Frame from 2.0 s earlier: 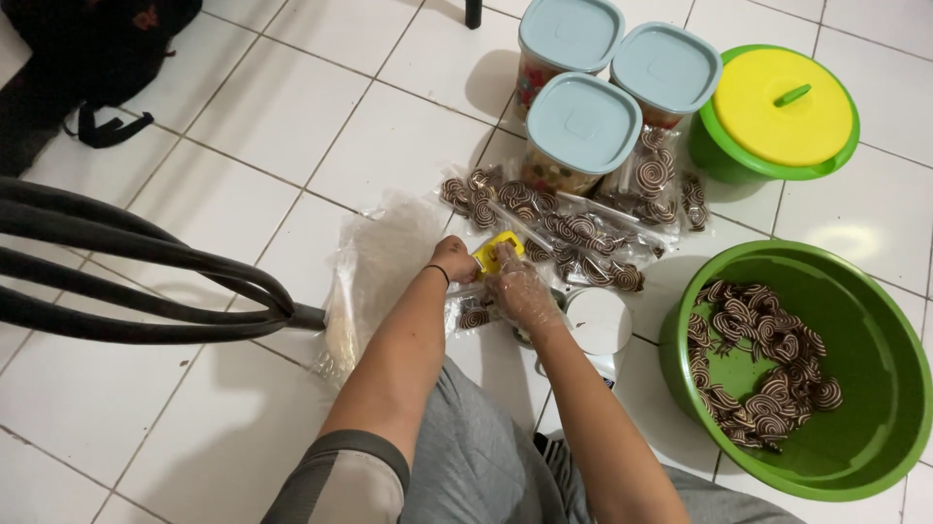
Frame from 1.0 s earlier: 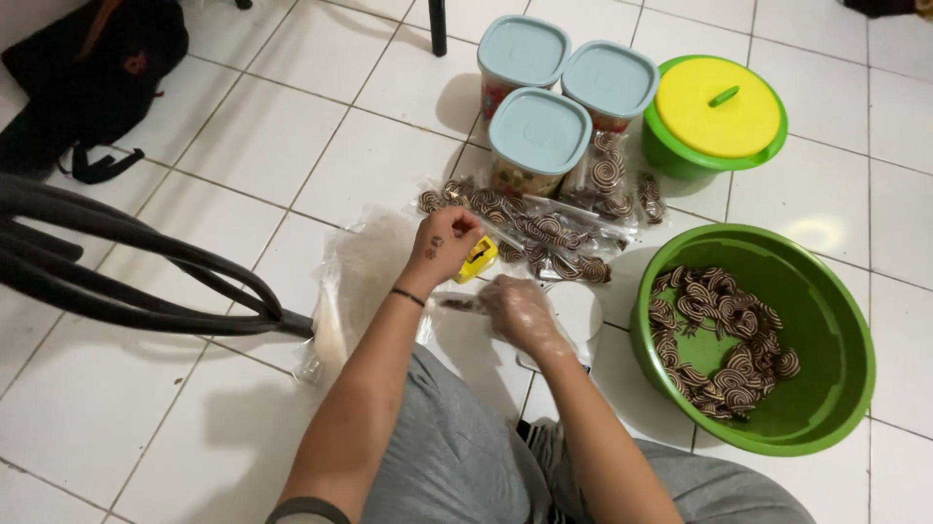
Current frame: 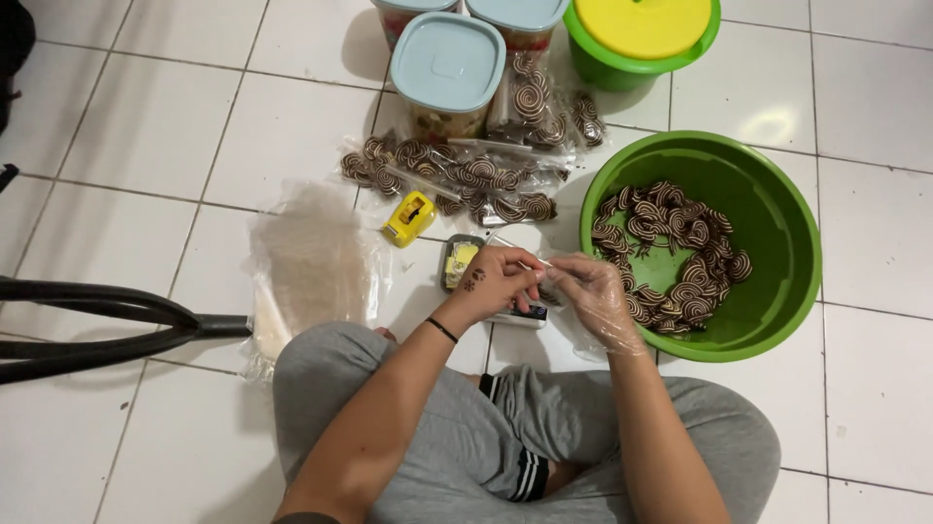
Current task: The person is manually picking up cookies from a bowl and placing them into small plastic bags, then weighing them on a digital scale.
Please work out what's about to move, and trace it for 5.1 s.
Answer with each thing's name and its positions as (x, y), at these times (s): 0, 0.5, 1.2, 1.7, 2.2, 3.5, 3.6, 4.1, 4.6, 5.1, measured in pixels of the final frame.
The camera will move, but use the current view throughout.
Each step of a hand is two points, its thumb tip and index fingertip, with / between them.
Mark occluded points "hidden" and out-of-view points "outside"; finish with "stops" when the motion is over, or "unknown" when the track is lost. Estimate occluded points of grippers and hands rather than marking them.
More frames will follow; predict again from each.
small filled bag of spiral cookies: (542, 288) (551, 295) (551, 297) (545, 297) (530, 293) (521, 302) (522, 303) (525, 307) (525, 304) (547, 206)
left hand: (537, 278)/(543, 274) (530, 273)/(534, 273) (536, 275)/(538, 279) (532, 279)/(526, 251) (518, 263)/(521, 264) (517, 275)/(522, 277) (520, 278)/(526, 282) (516, 266)/(518, 267) (513, 262)/(515, 266) (499, 245)/(490, 223)
right hand: (545, 275)/(541, 268) (548, 282)/(542, 273) (553, 284)/(543, 273) (564, 287)/(555, 281) (565, 276)/(572, 268) (556, 282)/(547, 285) (546, 288)/(542, 282) (548, 288)/(544, 294) (547, 284)/(547, 285) (575, 198)/(580, 205)

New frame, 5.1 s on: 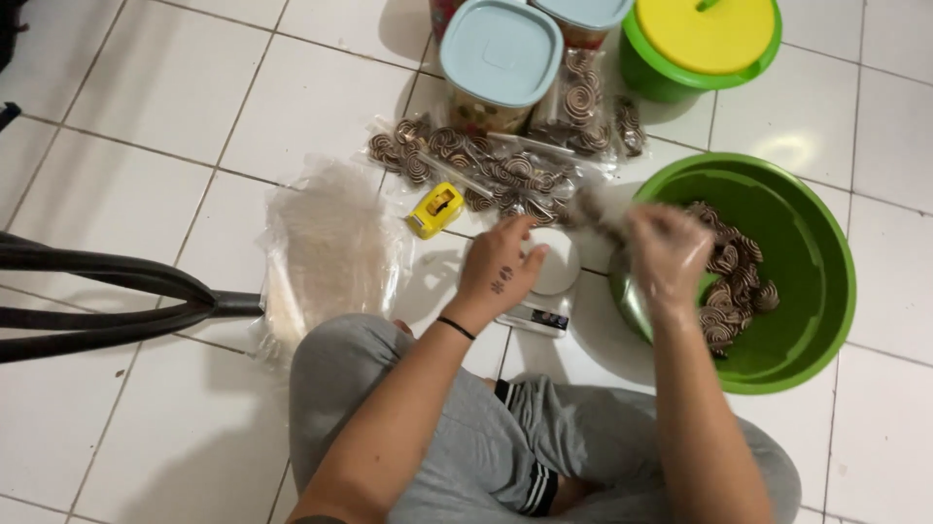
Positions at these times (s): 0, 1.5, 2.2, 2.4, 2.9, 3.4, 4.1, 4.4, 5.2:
small filled bag of spiral cookies: (601, 215) (625, 109) stops
left hand: (543, 249)/(534, 224) (581, 308)/(567, 324) (587, 321)/(565, 343) (594, 335)/(567, 354) (597, 336)/(586, 341) (502, 321)/(492, 323) (304, 292)/(303, 276) (303, 292)/(293, 281) (284, 269)/(306, 264)
right hand: (629, 210)/(631, 218) (592, 246)/(598, 229) (579, 252)/(593, 230) (578, 244)/(623, 209) (682, 256)/(651, 207) (536, 273)/(538, 261) (355, 286)/(345, 261) (344, 271)/(341, 266) (362, 218)/(355, 214)

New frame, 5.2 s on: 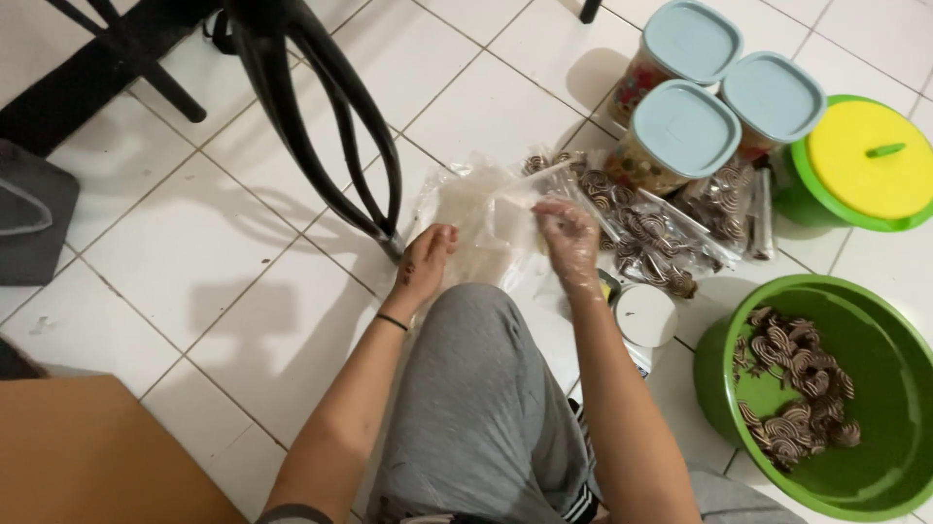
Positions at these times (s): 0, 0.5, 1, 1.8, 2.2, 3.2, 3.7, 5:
clear plastic bag: (522, 211) (607, 301) (614, 319) (657, 357) (669, 361) (747, 374) (702, 353) (699, 338)
left hand: (445, 230)/(457, 233) (472, 267)/(463, 246) (589, 266)/(581, 268) (647, 326)/(648, 336) (663, 338)/(659, 333) (667, 301)/(675, 313) (661, 286)/(667, 300) (670, 286)/(656, 308)
right hand: (536, 212)/(532, 207) (619, 304)/(616, 298) (634, 349)/(628, 340) (704, 370)/(768, 349) (682, 371)/(678, 369) (790, 364)/(793, 369) (779, 365)/(780, 366) (764, 361)/(765, 358)

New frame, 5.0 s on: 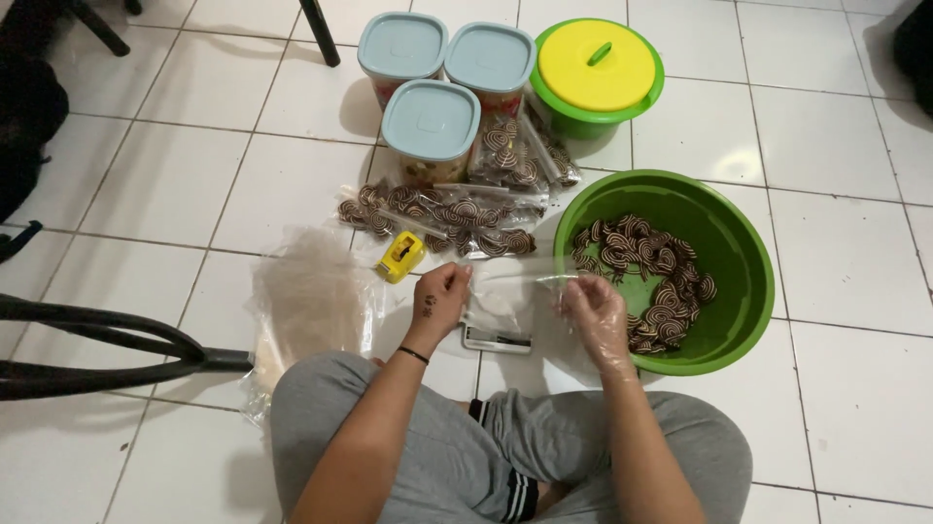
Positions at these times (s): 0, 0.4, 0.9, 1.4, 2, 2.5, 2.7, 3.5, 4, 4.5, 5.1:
clear plastic bag: (516, 295) (516, 290) (512, 293) (522, 277) (518, 275) (505, 294) (497, 291) (484, 297) (494, 307) (492, 300) (500, 301)
left hand: (467, 267)/(468, 291) (463, 265)/(474, 269) (452, 256)/(467, 274) (469, 271)/(468, 283) (465, 274)/(477, 278) (517, 301)/(502, 293) (489, 293)/(495, 301) (493, 298)/(479, 319) (498, 306)/(486, 322) (488, 297)/(477, 315) (498, 311)/(482, 328)
right hand: (565, 286)/(569, 283) (559, 293)/(572, 268) (558, 294)/(560, 287) (581, 285)/(583, 287) (579, 281)/(577, 282) (514, 309)/(512, 311) (502, 323)/(493, 314) (487, 333)/(498, 307) (521, 306)/(520, 301) (515, 314)/(521, 301) (510, 319)/(517, 312)

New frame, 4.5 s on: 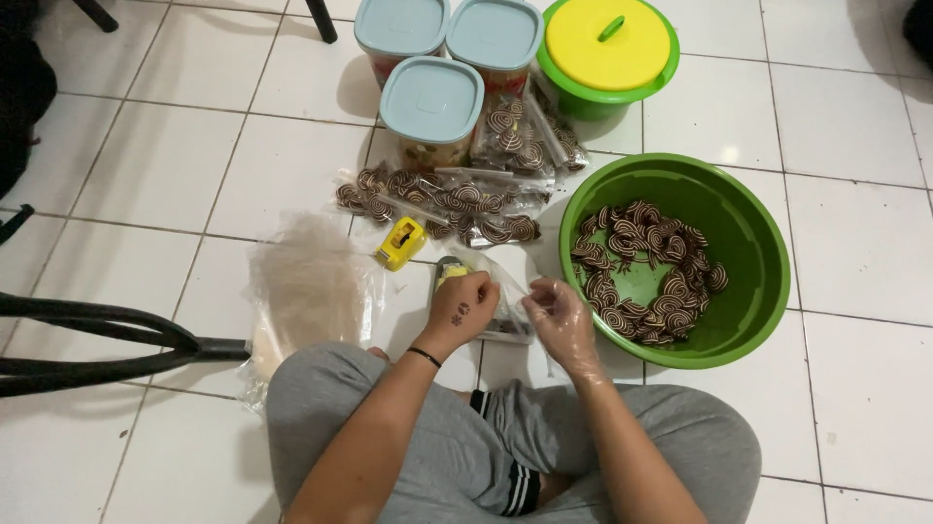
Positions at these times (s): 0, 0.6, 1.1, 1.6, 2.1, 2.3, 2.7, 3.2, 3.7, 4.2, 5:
clear plastic bag: (499, 288) (506, 290) (511, 286) (513, 291) (532, 314) (539, 316) (532, 309) (541, 324) (544, 316) (543, 306) (526, 284)
left hand: (494, 286)/(483, 304) (504, 300)/(487, 318) (511, 311)/(498, 324) (532, 335)/(526, 345) (562, 372)/(558, 376) (572, 382)/(569, 385) (513, 272)/(501, 258) (529, 277)/(532, 280) (503, 277)/(510, 288) (501, 272)/(507, 284) (494, 283)/(500, 283)
right hand: (521, 303)/(528, 289) (516, 308)/(524, 301) (519, 304)/(511, 273) (513, 336)/(515, 288) (538, 291)/(526, 279) (559, 300)/(536, 275) (531, 307)/(543, 265) (516, 333)/(514, 279) (542, 314)/(519, 287) (551, 343)/(539, 288) (591, 290)/(602, 260)

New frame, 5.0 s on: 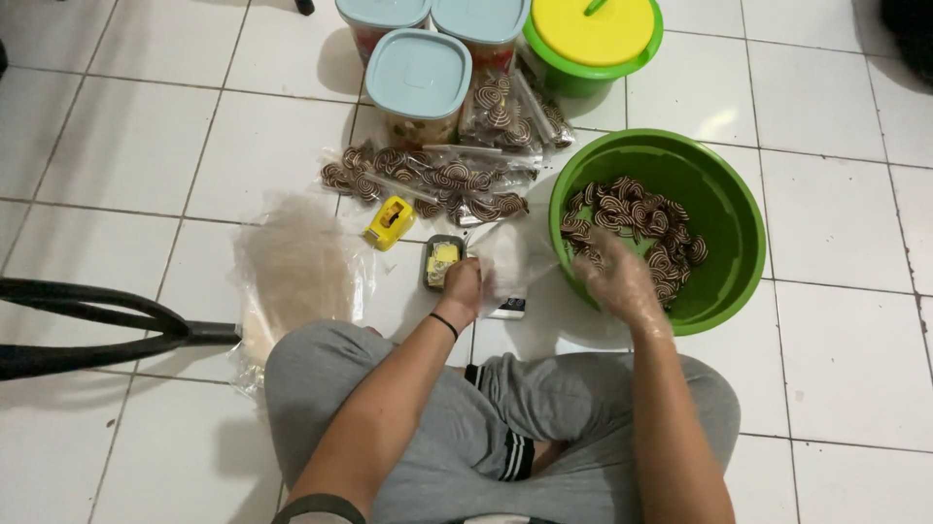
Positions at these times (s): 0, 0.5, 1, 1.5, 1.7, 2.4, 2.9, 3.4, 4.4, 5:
clear plastic bag: (513, 262) (518, 252) (519, 254) (523, 254) (523, 256) (516, 257) (505, 243) (482, 217) (505, 235) (539, 223)
large green bowl: (657, 231) (643, 243) (644, 243) (627, 242) stops
handful of spiral cookies: hidden hidden (573, 275) (601, 235) (604, 221) (556, 235) (489, 260) (464, 243) (484, 259) (524, 263)
left hand: (481, 262)/(487, 261) (483, 257)/(490, 255) (490, 259)/(493, 260) (486, 258)/(489, 259) (487, 257)/(490, 258) (492, 249)/(502, 257) (469, 221)/(481, 247) (438, 205)/(454, 231) (471, 217)/(476, 233) (495, 235)/(489, 217)
right hand: (578, 266)/(589, 237) (563, 276)/(568, 245) (544, 235)/(560, 254) (582, 253)/(582, 229) (596, 239)/(595, 203) (528, 273)/(531, 222) (540, 246)/(534, 223) (507, 342)/(519, 341) (550, 222)/(546, 204) (548, 229)/(554, 223)

